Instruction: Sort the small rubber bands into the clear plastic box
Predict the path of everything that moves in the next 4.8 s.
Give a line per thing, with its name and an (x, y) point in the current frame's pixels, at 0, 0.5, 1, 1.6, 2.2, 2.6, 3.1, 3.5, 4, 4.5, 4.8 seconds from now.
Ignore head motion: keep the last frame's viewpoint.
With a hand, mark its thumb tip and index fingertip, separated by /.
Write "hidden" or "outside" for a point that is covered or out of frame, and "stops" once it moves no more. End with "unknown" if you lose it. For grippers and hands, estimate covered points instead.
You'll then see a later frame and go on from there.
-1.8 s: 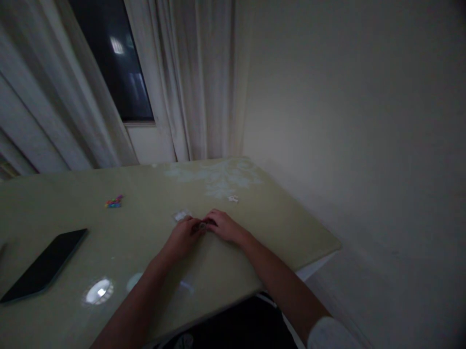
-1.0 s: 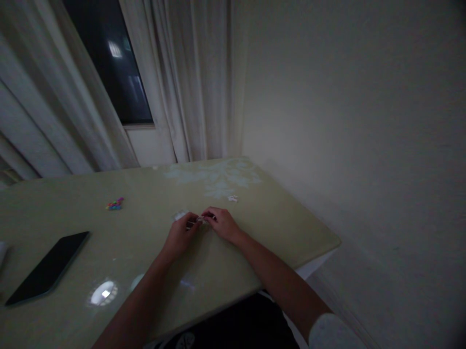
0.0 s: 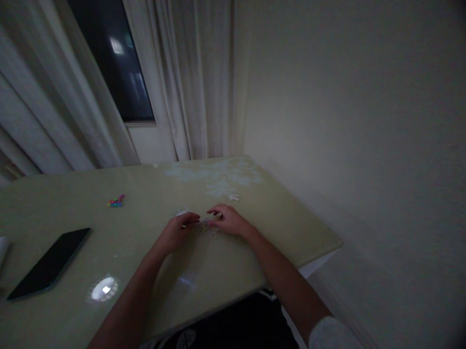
pile of small pastel rubber bands: (205, 226) (204, 223) (200, 209) (198, 200) (197, 202) (199, 201) (199, 201) (196, 201) (198, 205) stops
left hand: (197, 223)/(200, 221) (203, 233)/(203, 228) (202, 231)/(204, 229) (199, 233)/(204, 230) (195, 230)/(202, 228) (193, 232)/(200, 230) (193, 233)/(202, 232) unknown
right hand: (208, 225)/(205, 214) (208, 235)/(204, 224) (207, 230)/(206, 230) (210, 225)/(205, 223) (208, 232)/(205, 231) (212, 224)/(206, 224) (212, 223)/(205, 223) (205, 231)/(203, 222) (203, 223)/(203, 208) (205, 219)/(205, 208) (206, 220)/(205, 208)

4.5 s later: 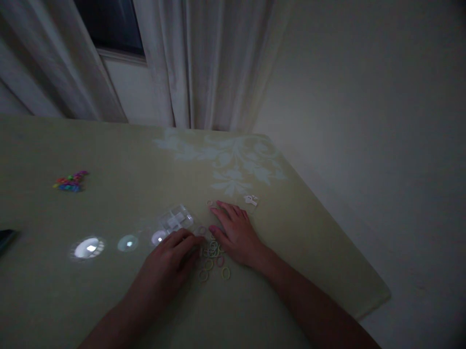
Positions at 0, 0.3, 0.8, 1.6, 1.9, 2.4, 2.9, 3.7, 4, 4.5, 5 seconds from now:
bunch of pale pink rubber bands: hidden hidden (198, 242) (196, 241) (185, 235) (188, 239) (190, 241) (195, 247) (196, 249) (185, 236) (187, 236)
left hand: (197, 249)/(208, 243) (198, 253)/(208, 254) (193, 241)/(201, 239) (193, 241)/(197, 239) (188, 235)/(188, 230) (184, 239)/(193, 234) (188, 240)/(196, 234) (188, 246)/(202, 239) (187, 246)/(201, 242) (185, 238)/(186, 232) (187, 237)/(189, 234)
right hand: (208, 228)/(208, 208) (209, 228)/(208, 208) (214, 213)/(210, 204) (196, 239)/(199, 244) (207, 252)/(208, 250) (205, 250)/(203, 247) (198, 256)/(200, 249) (199, 244)/(201, 242) (194, 247)/(196, 243) (213, 246)/(213, 243) (216, 237)/(218, 236)

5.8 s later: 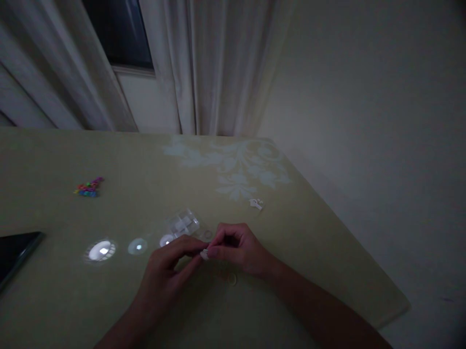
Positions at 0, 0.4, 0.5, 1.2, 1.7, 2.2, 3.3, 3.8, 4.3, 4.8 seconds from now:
bunch of pale pink rubber bands: (205, 254) (189, 237) (174, 225) (162, 225) (173, 224) stops
bunch of blue-green rubber bands: hidden hidden hidden hidden hidden hidden (185, 239) (190, 242) (199, 251) (200, 250)
left hand: (203, 254)/(209, 250) (184, 238)/(190, 234) (172, 228)/(177, 224) (164, 234)/(180, 217) (188, 249)/(206, 240) (194, 254)/(206, 255) (188, 236)/(189, 232) (189, 241)/(189, 241) (200, 249)/(195, 252) (197, 248)/(205, 243)
right hand: (205, 258)/(212, 252) (212, 238)/(218, 239) (215, 233)/(220, 236) (218, 225)/(220, 229) (219, 229)/(218, 230) (214, 232)/(215, 233) (201, 257)/(203, 254) (206, 248)/(206, 249) stops

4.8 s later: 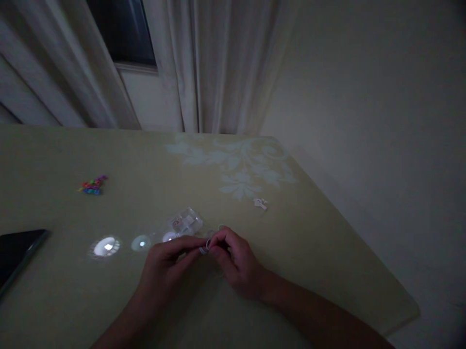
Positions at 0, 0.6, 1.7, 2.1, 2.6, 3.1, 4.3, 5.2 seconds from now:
bunch of blue-green rubber bands: (205, 249) (187, 232) (199, 245) (199, 246) (204, 249) (201, 249) (202, 249) (209, 257)
left hand: (201, 248)/(209, 242) (190, 232)/(188, 227) (197, 245)/(205, 241) (196, 244)/(204, 241) (201, 247)/(209, 241) (198, 247)/(204, 243) (199, 248)/(205, 245) (205, 254)/(210, 250)
right hand: (213, 249)/(210, 250) (205, 253)/(198, 247) (226, 222)/(225, 223) (219, 235)/(220, 231) (215, 244)/(216, 245) (217, 257)/(216, 252) (224, 268)/(221, 264) (209, 253)/(212, 250)

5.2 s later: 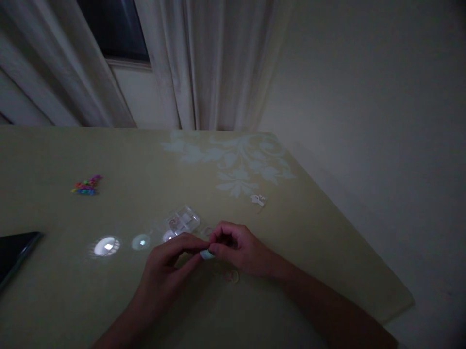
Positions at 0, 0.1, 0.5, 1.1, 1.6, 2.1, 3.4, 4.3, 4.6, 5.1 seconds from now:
bunch of blue-green rubber bands: (207, 254) (207, 254) (206, 251) hidden hidden (181, 229) stops
bunch of pink-purple rubber bands: hidden hidden hidden hidden hidden hidden (190, 235) (203, 247) (200, 245) (203, 249)
left hand: (202, 252)/(208, 247) (202, 251)/(208, 247) (202, 251)/(206, 249) (172, 227)/(181, 224) (183, 240)/(196, 235) (189, 247)/(198, 252) (188, 236)/(193, 231) (198, 247)/(203, 245) (197, 246)/(202, 241) (195, 248)/(202, 247)
right hand: (206, 250)/(210, 247) (207, 249)/(211, 246) (208, 245)/(211, 244) (216, 230)/(218, 233) (215, 232)/(211, 229) (213, 239)/(214, 237) (208, 275)/(210, 269) (210, 254)/(211, 251) (229, 284)/(226, 280) (221, 270)/(219, 263)

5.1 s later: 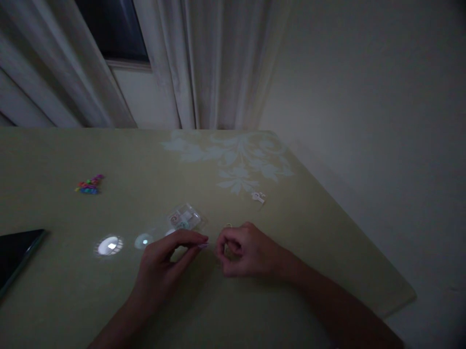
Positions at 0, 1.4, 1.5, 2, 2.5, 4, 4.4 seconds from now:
bunch of pink-purple rubber bands: (204, 245) (219, 261) (215, 256) (211, 252) (216, 260) hidden (186, 209)
left hand: (196, 245)/(203, 243) (211, 259)/(222, 260) (209, 256)/(218, 256) (206, 251)/(211, 250) (214, 260)/(220, 261) (182, 209)/(193, 205) (214, 251)/(219, 254)
right hand: (222, 266)/(220, 259) (230, 240)/(231, 239) (226, 238)/(229, 239) (220, 231)/(224, 233) (230, 240)/(230, 238) (234, 225)/(232, 223) (232, 235)/(230, 234)

